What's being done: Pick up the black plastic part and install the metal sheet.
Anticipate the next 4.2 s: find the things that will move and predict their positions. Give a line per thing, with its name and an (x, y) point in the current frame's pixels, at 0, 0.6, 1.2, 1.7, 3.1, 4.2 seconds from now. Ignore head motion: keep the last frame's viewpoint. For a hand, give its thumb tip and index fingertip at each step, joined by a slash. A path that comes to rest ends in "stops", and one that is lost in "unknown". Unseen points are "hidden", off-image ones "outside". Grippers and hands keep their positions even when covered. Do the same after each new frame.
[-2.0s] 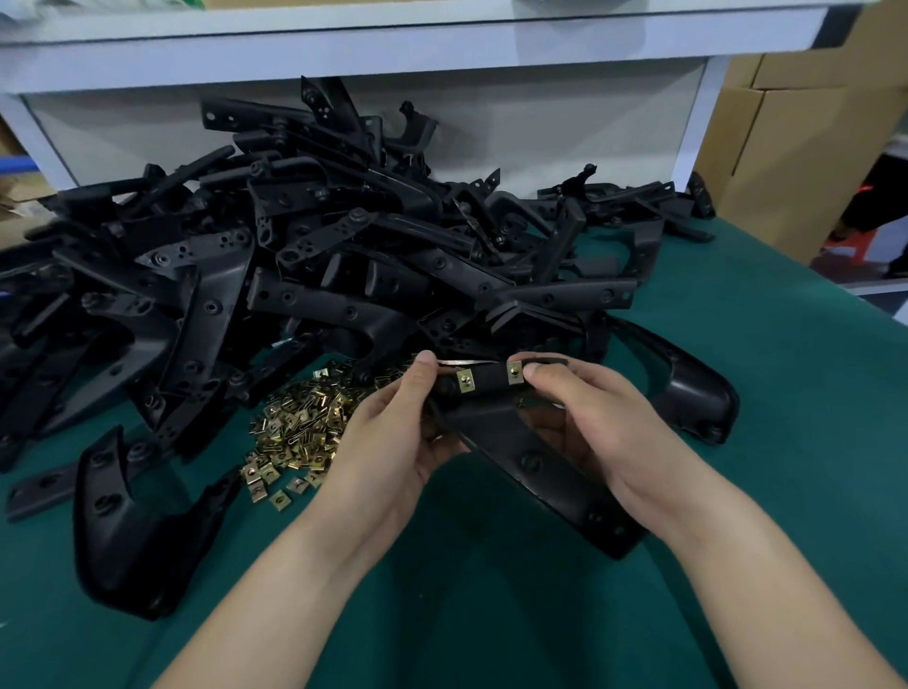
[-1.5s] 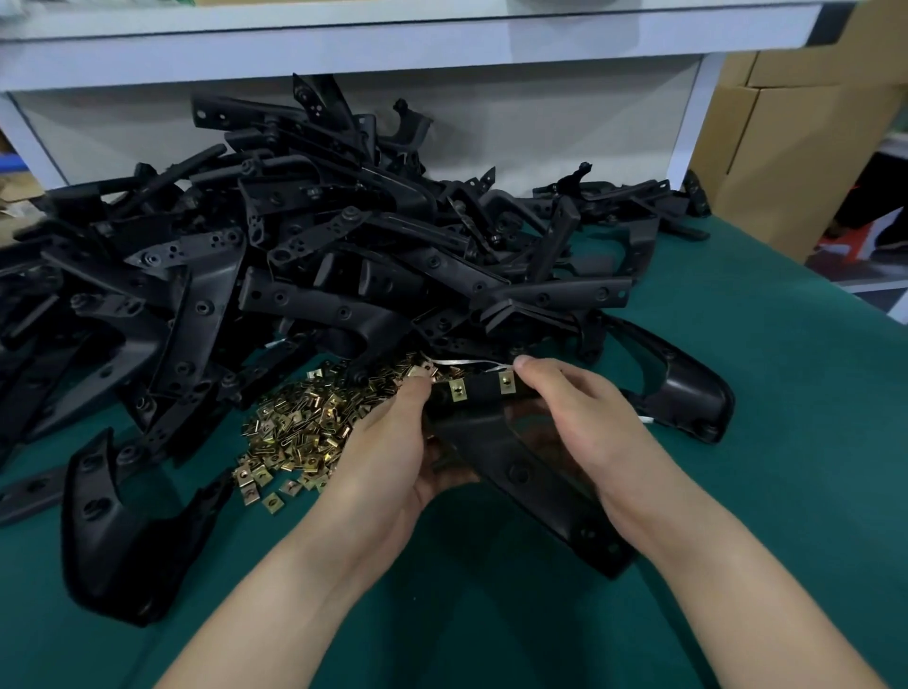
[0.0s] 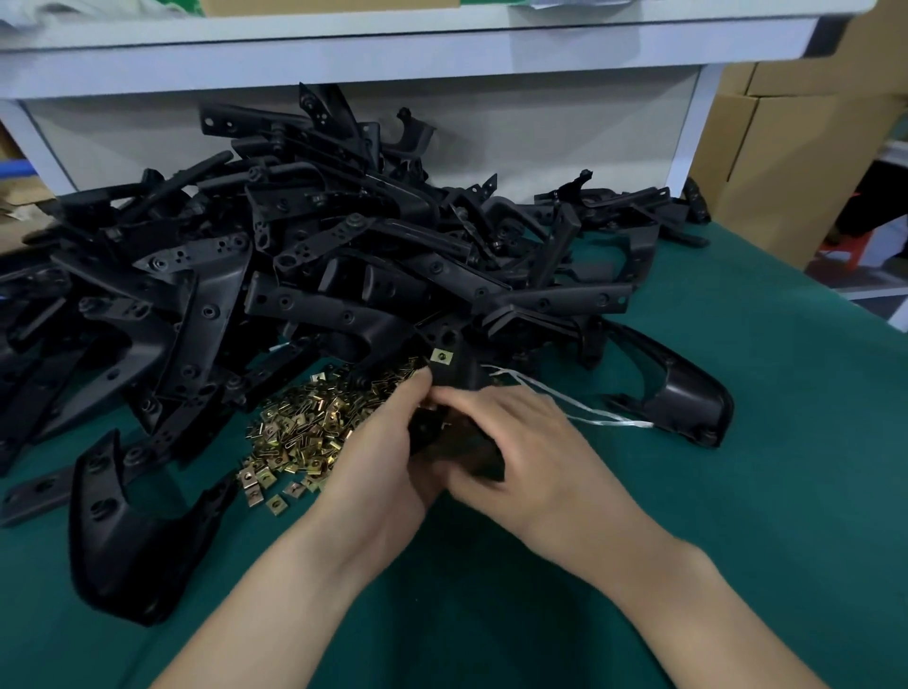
black plastic part with brass clips: (465, 381) (477, 411) (476, 409) (487, 399) (507, 440) hidden
left hand: (429, 370)/(473, 383) (433, 366)/(481, 384) (436, 379)/(481, 379) (443, 396)/(485, 379) (431, 371)/(480, 382) unknown
right hand: (438, 466)/(423, 394) (476, 410)/(464, 375) (478, 404)/(471, 375) (489, 395)/(483, 365) (488, 404)/(475, 370) unknown

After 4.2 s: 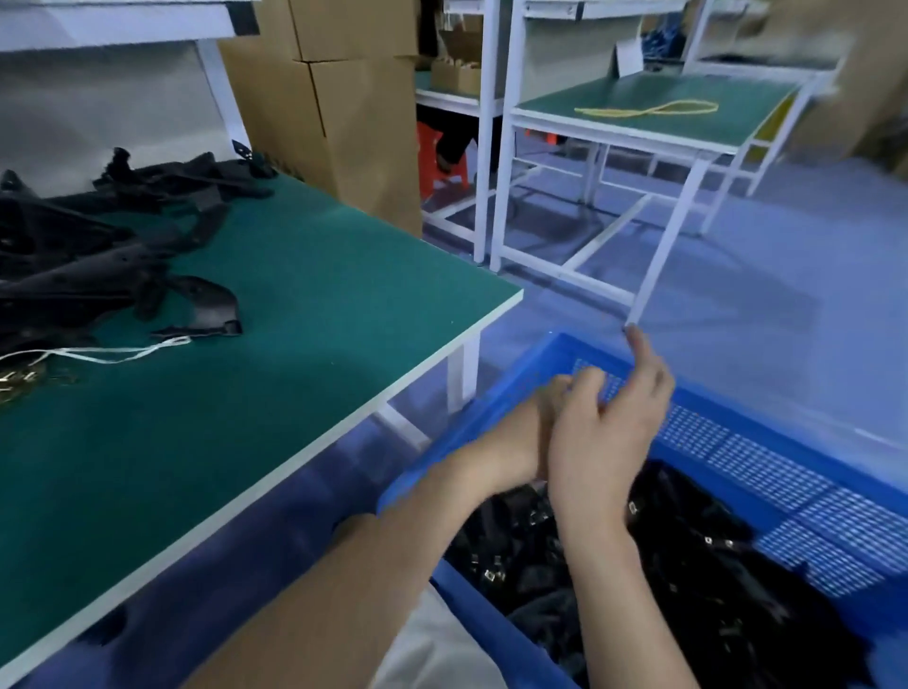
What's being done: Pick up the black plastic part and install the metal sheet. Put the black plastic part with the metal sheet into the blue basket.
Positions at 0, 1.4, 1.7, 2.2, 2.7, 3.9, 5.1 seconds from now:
black curved plastic part: outside outside outside outside outside outside (5, 398)
left hand: (581, 426)/(583, 430) outside outside outside outside outside outside
right hand: (600, 378)/(632, 330) outside outside outside outside outside outside

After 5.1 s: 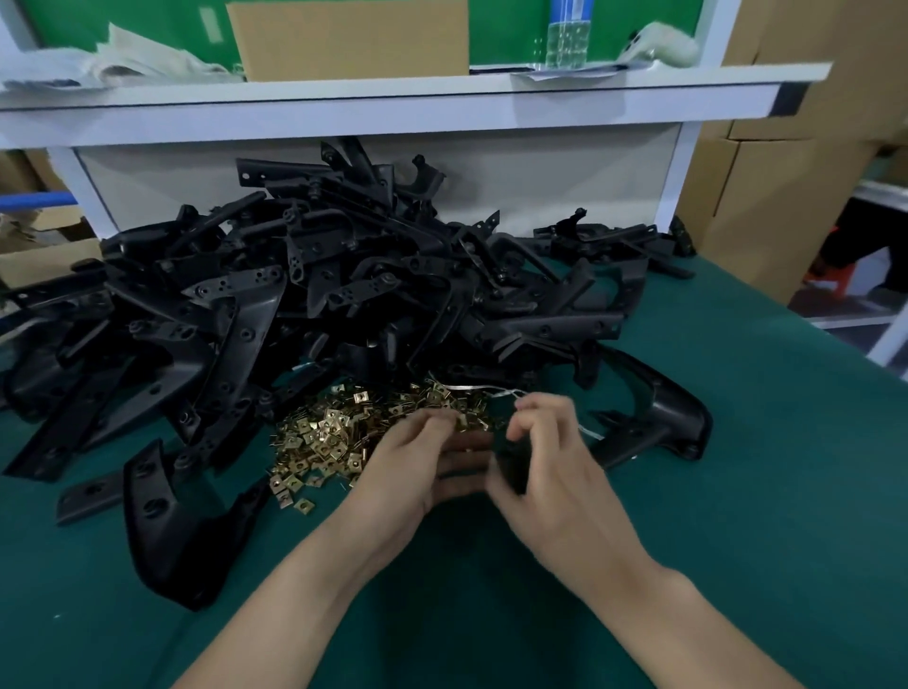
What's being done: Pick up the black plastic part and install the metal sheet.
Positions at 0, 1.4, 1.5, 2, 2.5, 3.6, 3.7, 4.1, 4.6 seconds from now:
black curved plastic part: (522, 457) (540, 472) (540, 474) (539, 476) (540, 477) (542, 480) stops
left hand: (451, 414)/(464, 418) (508, 451)/(519, 433) (510, 449)/(525, 434) (503, 436)/(524, 445) (508, 434)/(528, 462) (511, 441)/(518, 474) (514, 443)/(518, 476) (517, 442)/(525, 476) (519, 448)/(522, 484)
right hand: (488, 469)/(514, 440) (540, 400)/(552, 462) (538, 399)/(558, 463) (541, 398)/(557, 461) (539, 401)/(558, 461) (536, 401)/(558, 462) (534, 402)/(557, 463) (533, 403)/(552, 458) (535, 407)/(547, 463)

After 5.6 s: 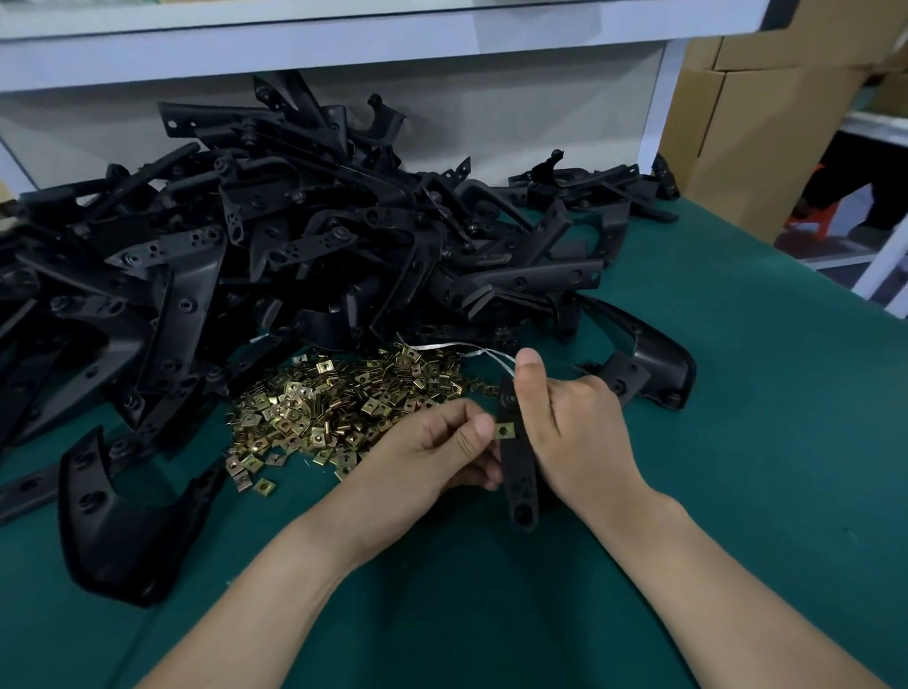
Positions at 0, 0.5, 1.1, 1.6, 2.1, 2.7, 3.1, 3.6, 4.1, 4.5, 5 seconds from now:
black curved plastic part: (522, 455) (519, 458) (515, 450) (519, 446) (515, 448) (529, 426) (527, 426) (528, 424) (532, 417) stops
brass metal clip: (505, 430) (503, 434) (505, 424) (510, 422) (506, 424) (522, 400) (519, 401) (523, 398) (528, 392) stops
left hand: (497, 416)/(507, 448) (497, 422)/(500, 457) (492, 410)/(510, 439) (484, 400)/(506, 424) (496, 413)/(499, 438) (420, 406)/(391, 375) (378, 391)/(380, 380) (360, 381)/(365, 365) (357, 371)/(349, 365) (426, 374)/(448, 370) (494, 431)/(511, 418)
right hand: (522, 355)/(551, 436) (518, 363)/(543, 435) (518, 354)/(546, 427) (523, 350)/(552, 422) (514, 354)/(543, 430) (537, 334)/(554, 412) (533, 335)/(567, 413) (538, 332)/(569, 410) (552, 332)/(571, 414) (554, 331)/(569, 413) (554, 327)/(558, 410)

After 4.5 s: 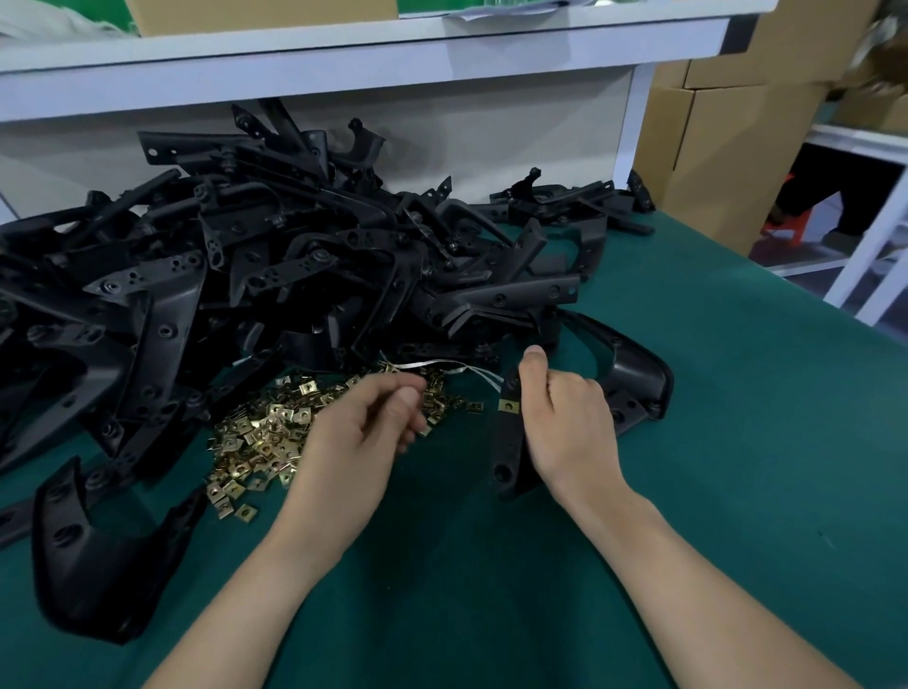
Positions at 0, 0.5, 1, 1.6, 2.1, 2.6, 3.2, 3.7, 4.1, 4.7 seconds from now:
brass metal clip: (508, 406) (507, 406) (507, 409) (507, 408) (506, 412) (503, 416) (503, 415) (502, 418) stops
brass metal clip: hidden (483, 450) (487, 455) (486, 451) (485, 456) (485, 463) (487, 463) (489, 467) (491, 470) (495, 474)
left hand: (406, 393)/(428, 388) (474, 448)/(491, 435) (478, 453)/(497, 437) (475, 446)/(495, 441) (472, 446)/(495, 449) (476, 464)/(503, 477) (480, 462)/(506, 476) (484, 465)/(498, 486) (488, 466)/(500, 491) (492, 469)/(502, 494)
right hand: (531, 347)/(548, 427) (532, 343)/(538, 425) (525, 343)/(509, 415) (531, 342)/(507, 415) (529, 351)/(532, 427) (529, 355)/(525, 422) (530, 363)/(520, 392) (531, 361)/(517, 392) (530, 372)/(516, 373) (525, 370)/(517, 410)

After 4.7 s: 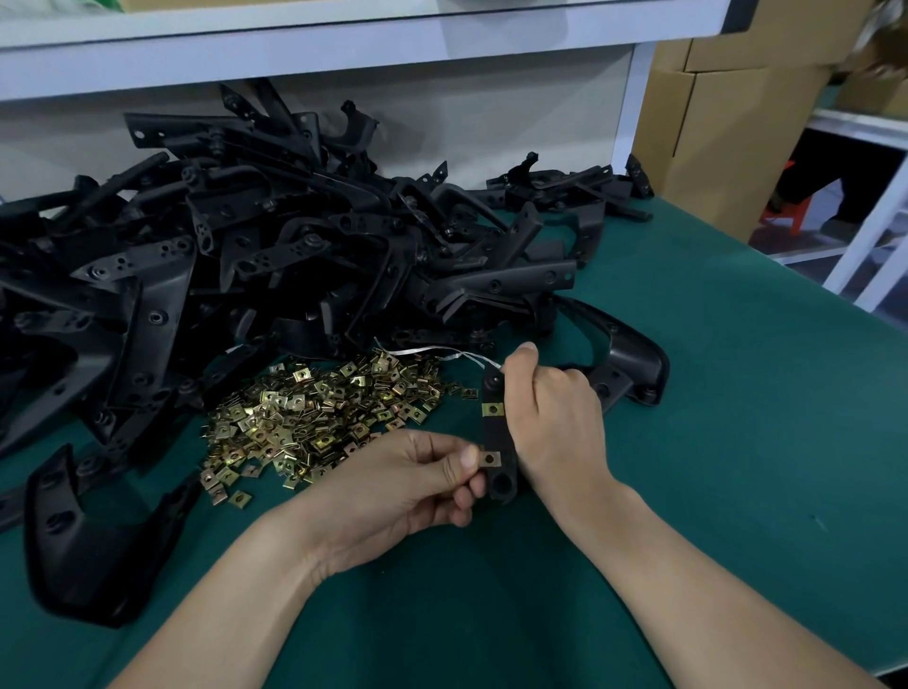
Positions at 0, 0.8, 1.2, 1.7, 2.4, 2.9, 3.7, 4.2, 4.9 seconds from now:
black curved plastic part: (498, 433) (497, 438) (501, 435) (502, 422) (493, 426) (491, 430) (471, 447) (493, 425) (441, 343)
brass metal clip: (492, 409) (490, 414) (493, 411) (497, 399) (485, 403) (484, 406) (469, 420) (432, 384) (376, 329)
brass metal clip: (490, 459) (496, 464) (502, 460) (498, 442) (492, 449) (489, 454) (470, 474) (490, 433) (379, 372)
left hand: (486, 455)/(496, 479) (493, 459)/(492, 492) (499, 454)/(495, 488) (493, 438)/(503, 470) (483, 445)/(489, 471) (481, 434)/(499, 465) (459, 399)/(488, 424) (457, 401)/(471, 381) (366, 375)/(406, 365)
right hand: (520, 355)/(513, 396) (513, 350)/(516, 398) (520, 354)/(510, 386) (526, 341)/(522, 407) (513, 348)/(512, 407) (521, 367)/(504, 382) (493, 370)/(488, 389) (470, 341)/(455, 399) (450, 370)/(469, 330)

